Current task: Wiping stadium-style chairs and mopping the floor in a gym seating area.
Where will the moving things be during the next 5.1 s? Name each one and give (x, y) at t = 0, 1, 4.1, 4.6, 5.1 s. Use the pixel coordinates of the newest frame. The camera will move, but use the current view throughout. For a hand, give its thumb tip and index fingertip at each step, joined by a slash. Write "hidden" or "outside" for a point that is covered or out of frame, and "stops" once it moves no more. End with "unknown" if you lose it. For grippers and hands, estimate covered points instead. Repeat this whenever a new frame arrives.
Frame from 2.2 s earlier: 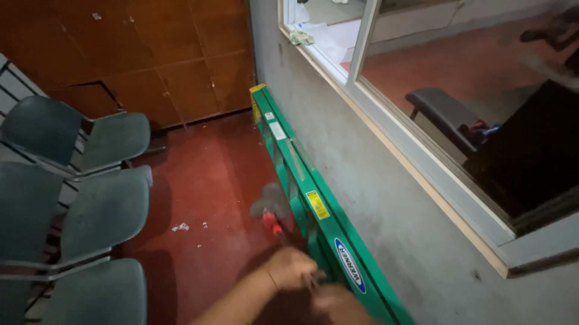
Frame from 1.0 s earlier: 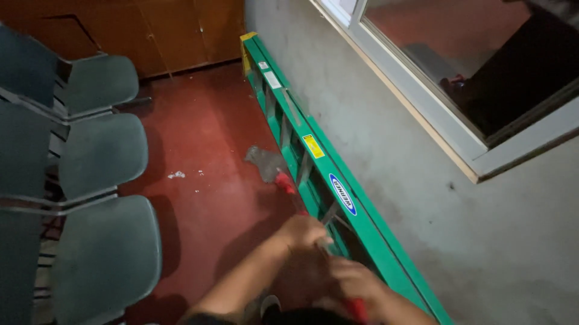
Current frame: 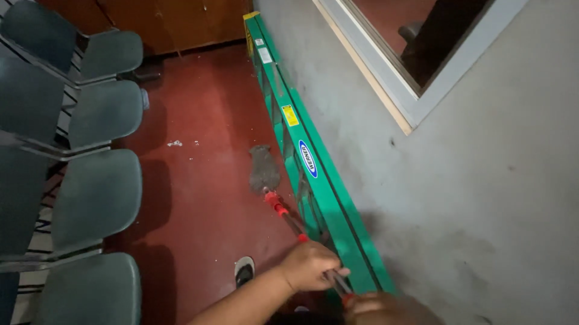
red-handled mop with grey head: (291, 224) (326, 231) (243, 226) (224, 221) (245, 246)
left hand: (339, 274)/(326, 272) (364, 282)/(369, 272) (283, 254)/(287, 251) (271, 242)/(264, 243) (308, 276)/(291, 275)

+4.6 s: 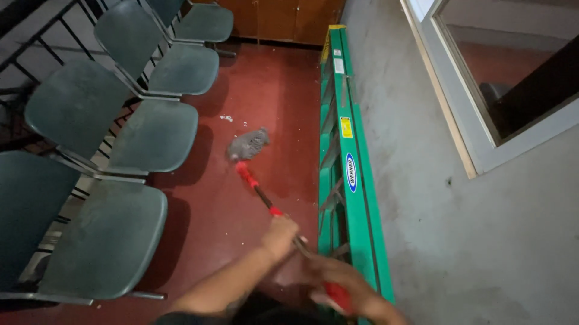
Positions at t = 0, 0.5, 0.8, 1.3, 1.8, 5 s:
red-handled mop with grey head: (267, 202) (282, 230) (258, 188) (260, 205) (238, 219) (219, 238)
left hand: (299, 238)/(292, 237) (333, 278)/(317, 272) (284, 222)/(278, 219) (291, 249)/(290, 234) (277, 245)/(270, 248) (282, 270)/(281, 264)

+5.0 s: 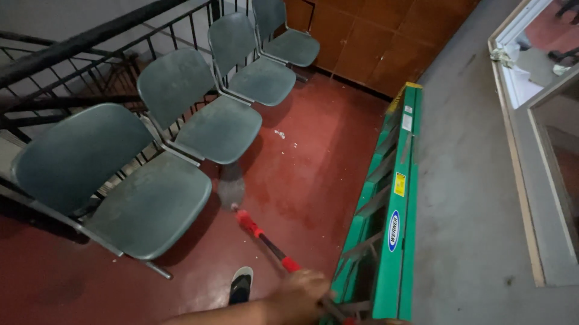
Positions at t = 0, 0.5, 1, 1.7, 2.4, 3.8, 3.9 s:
red-handled mop with grey head: (271, 246) (259, 222) (267, 241) (250, 224) (316, 274) (230, 281) (227, 276)
left hand: (324, 302)/(323, 295) (289, 252)/(284, 251) (297, 283)/(296, 270) (272, 246)/(267, 244) outside outside/(262, 317) (261, 308)/(256, 301)

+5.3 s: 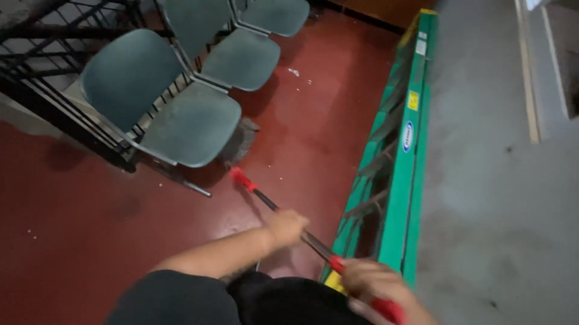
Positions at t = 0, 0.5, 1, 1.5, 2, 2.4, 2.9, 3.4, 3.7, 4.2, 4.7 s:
red-handled mop with grey head: (273, 208) (305, 235) (266, 214) (294, 240) (243, 202) (306, 222) (315, 198) (343, 197) (324, 175) (302, 147) (303, 166)
left hand: (302, 240)/(300, 232) (341, 267)/(334, 261) (279, 224)/(282, 220) (332, 259)/(326, 256) (259, 211)/(256, 208) (319, 237)/(323, 231) (316, 216)/(319, 214) (352, 222)/(344, 218) (329, 206)/(323, 202) (306, 174)/(306, 169) (315, 207)/(301, 202)
right hand: (352, 299)/(361, 296) outside (324, 299)/(332, 294) outside (292, 266)/(302, 261) (385, 313)/(395, 313) (347, 293)/(365, 294) (378, 277)/(389, 282) (322, 250)/(344, 258) (298, 202)/(305, 200) (286, 254)/(297, 259)

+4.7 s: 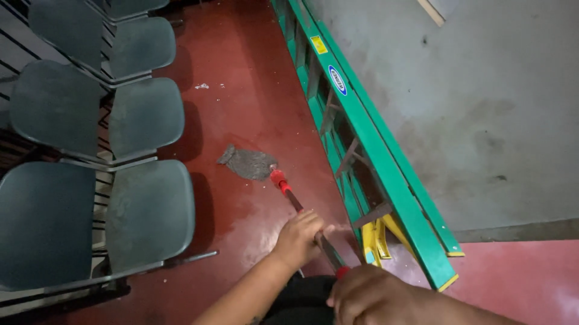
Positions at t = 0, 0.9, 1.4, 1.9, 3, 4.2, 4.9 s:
red-handled mop with grey head: (298, 207) (286, 184) (270, 130) (259, 67) (276, 55) (289, 74) (300, 87)
left hand: (332, 228)/(316, 232) (321, 209)/(303, 210) (296, 161)/(284, 159) (280, 106)/(275, 89) (299, 95)/(293, 89) (314, 124)/(311, 120) (316, 133)/(312, 131)
right hand: outside/(371, 321) (304, 291)/(319, 281) (283, 205)/(302, 200) (267, 104)/(273, 100) (283, 96)/(288, 96) (295, 109)/(302, 112) (296, 137)/(302, 131)

